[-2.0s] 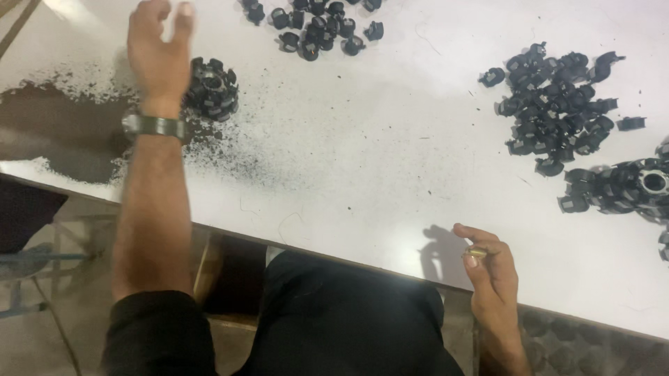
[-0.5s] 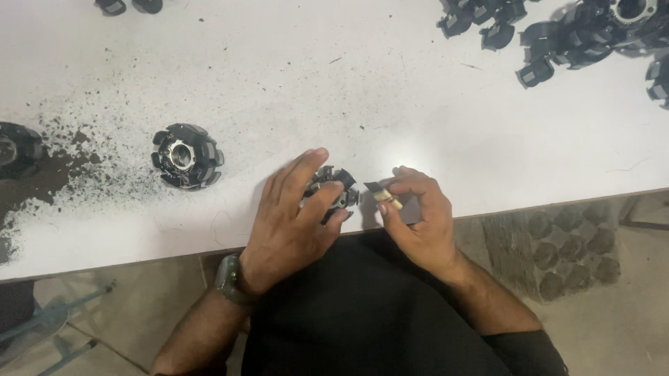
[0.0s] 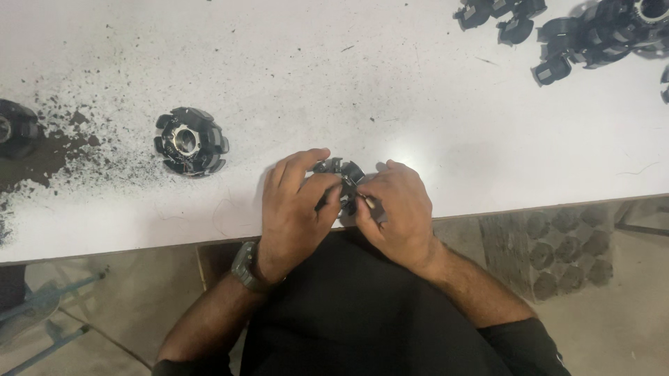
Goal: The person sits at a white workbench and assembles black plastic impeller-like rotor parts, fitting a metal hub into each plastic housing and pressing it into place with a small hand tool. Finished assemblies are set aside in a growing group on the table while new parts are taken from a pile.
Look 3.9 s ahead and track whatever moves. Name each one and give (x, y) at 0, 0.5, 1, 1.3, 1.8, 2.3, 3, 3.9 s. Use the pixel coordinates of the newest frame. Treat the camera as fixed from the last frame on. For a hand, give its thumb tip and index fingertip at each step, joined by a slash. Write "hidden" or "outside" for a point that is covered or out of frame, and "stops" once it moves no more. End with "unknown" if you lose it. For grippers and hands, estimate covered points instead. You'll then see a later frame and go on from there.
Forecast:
left hand: (336, 191)/(334, 179) (341, 187)/(336, 183) (339, 190)/(334, 182) (343, 191)/(340, 179) (344, 195)/(338, 186) (341, 189)/(335, 186) (324, 189)/(313, 176) (325, 192)/(328, 182)

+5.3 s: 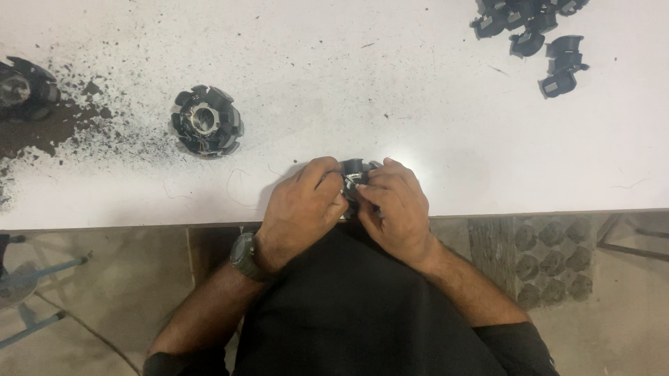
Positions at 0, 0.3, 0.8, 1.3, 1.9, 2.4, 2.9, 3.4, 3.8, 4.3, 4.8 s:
small blade tool with tan handle: (364, 191) (374, 185) (488, 121) (388, 194) (379, 196) (382, 198) (381, 194) (387, 193) (383, 187) (384, 183) (374, 193)
black rotor with metal hub: (352, 189) (361, 187) (487, 116) (507, 110) stops
black rotor with metal hub: (206, 120) (206, 120) (292, 156) (354, 182) (353, 184) (355, 182) (353, 183) (352, 184) (352, 181) (351, 183) (356, 188)
left hand: (339, 195)/(338, 182) (325, 185)/(324, 168) (310, 190)/(283, 103) (356, 191)/(350, 173) (354, 191)/(354, 180) (351, 183)/(349, 176) (354, 181)/(352, 177) (341, 170)/(332, 164) (354, 177)/(344, 164) (339, 180)/(344, 169) (343, 180)/(342, 166)
right hand: (360, 194)/(363, 188) (374, 189)/(375, 181) (481, 132)/(492, 127) (383, 193)/(393, 182) (373, 195)/(377, 183) (373, 196)/(379, 185) (374, 194)/(378, 182) (379, 190)/(384, 181) (378, 183)/(384, 176) (374, 182)/(379, 174) (366, 194)/(371, 185)

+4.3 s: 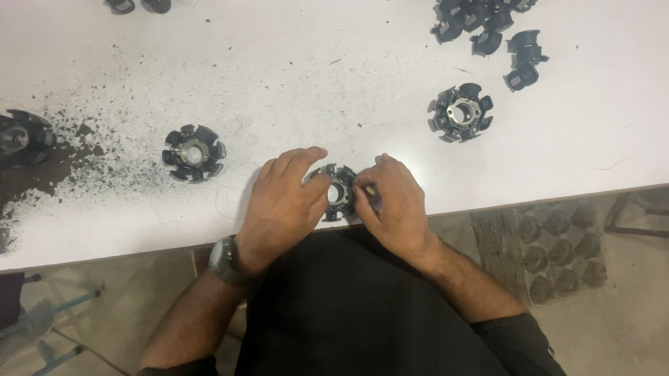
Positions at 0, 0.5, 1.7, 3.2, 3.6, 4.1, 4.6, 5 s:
small blade tool with tan handle: (367, 189) (359, 199) (447, 151) (355, 199) (357, 198) (355, 201) (362, 194) (360, 188)
black rotor with metal hub: (333, 192) (339, 196) (418, 153) (418, 140) stops
black rotor with metal hub: (193, 153) (193, 153) (217, 153) (326, 190) stops
left hand: (324, 191)/(327, 179) (328, 190)/(327, 177) (256, 173)/(199, 124) (327, 193)/(325, 183) (333, 190)/(326, 187) (330, 193)/(325, 188) (325, 192)/(314, 180) (323, 186)/(319, 172)
right hand: (358, 189)/(361, 181) (352, 201)/(355, 192) (439, 149)/(448, 144) (351, 199)/(351, 189) (353, 197)/(352, 188) (351, 200)/(348, 193) (358, 192)/(359, 185) (353, 190)/(355, 181)

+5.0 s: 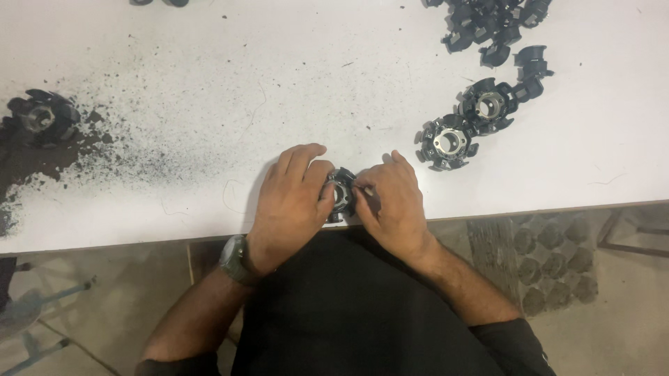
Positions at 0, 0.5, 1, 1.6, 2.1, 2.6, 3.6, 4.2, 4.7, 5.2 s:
small blade tool with tan handle: (365, 190) (362, 194) (357, 202) (359, 207) (383, 175) (518, 93) (405, 187) (389, 210) (372, 197) (373, 205)
black rotor with metal hub: (332, 194) (335, 196) (338, 198) (341, 197) (365, 174) (522, 148) (556, 132) stops
black rotor with metal hub: hidden hidden hidden hidden hidden (65, 113) (347, 214) (362, 206) (335, 197) (345, 192)
left hand: (328, 186)/(325, 172) (328, 194)/(329, 180) (329, 191)/(327, 181) (326, 197)/(326, 186) (333, 202)/(332, 194) (126, 190)/(113, 186) (353, 248)/(338, 166) (367, 218)/(359, 193) (312, 223)/(301, 211) (346, 198)/(341, 184)
right hand: (358, 191)/(361, 182) (356, 195)/(358, 186) (351, 202)/(354, 193) (352, 205)/(354, 198) (377, 169)/(376, 162) (507, 89)/(521, 84) (405, 192)/(415, 182) (383, 208)/(393, 198) (365, 197)/(371, 187) (367, 204)/(374, 194)

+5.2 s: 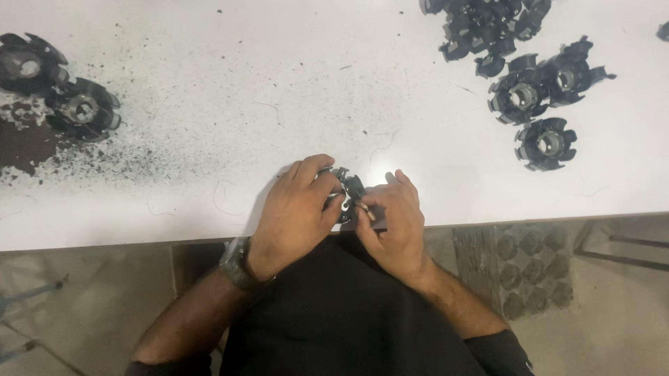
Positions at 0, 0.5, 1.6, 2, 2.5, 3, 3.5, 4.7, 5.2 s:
small blade tool with tan handle: (366, 210) (365, 207) (376, 205) (365, 198) (363, 194) (357, 208) (357, 207) (468, 137) (343, 198)
black rotor with metal hub: (338, 195) (338, 198) (337, 196) (332, 196) (332, 194) (340, 199) (343, 201) (453, 140) (458, 142)
black rotor with metal hub: (83, 110) (83, 110) (83, 110) (83, 110) (83, 110) (83, 110) (83, 110) (307, 189) (307, 193)
left hand: (339, 202)/(334, 187) (342, 203)/(338, 195) (333, 195)/(326, 181) (332, 191)/(326, 177) (321, 188)/(323, 179) (329, 191)/(326, 181) (327, 201)/(327, 188) (328, 218)/(299, 180) (286, 192)/(277, 192)
right hand: (360, 208)/(368, 198) (358, 203)/(361, 195) (367, 200)/(370, 194) (358, 195)/(363, 188) (354, 192)/(359, 186) (349, 205)/(353, 198) (348, 205)/(352, 196) (463, 145)/(473, 144) (337, 198)/(341, 189)

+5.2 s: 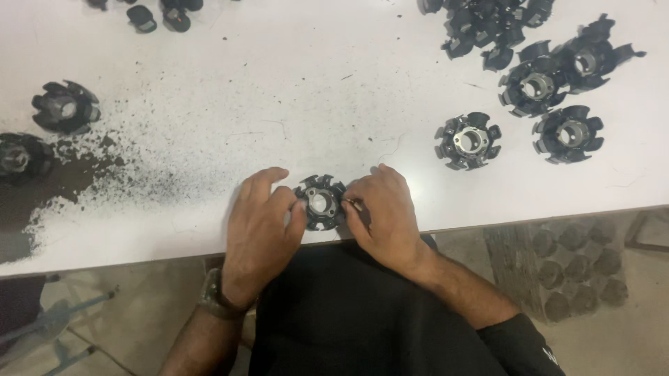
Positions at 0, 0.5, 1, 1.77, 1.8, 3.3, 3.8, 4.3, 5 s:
small blade tool with tan handle: (354, 205) (364, 197) (372, 221) (369, 223) (369, 223) (372, 215) (368, 208) (363, 217) (364, 223)
black rotor with metal hub: (320, 203) (332, 208) (343, 214) (343, 216) (343, 216) (341, 214) (337, 213) (340, 213) (346, 215)
left hand: (299, 202)/(290, 203) (340, 210)/(335, 183) (346, 217)/(340, 201) (348, 223)/(342, 214) (349, 222)/(343, 213) (340, 212)/(333, 201) (332, 206)/(332, 194) (329, 206)/(329, 194) (337, 220)/(332, 210)
right hand: (349, 205)/(352, 196) (362, 202)/(365, 187) (367, 222)/(372, 212) (360, 222)/(365, 212) (360, 221)/(365, 212) (364, 210)/(370, 204) (361, 209)/(367, 202) (358, 218)/(362, 210) (355, 219)/(357, 210)

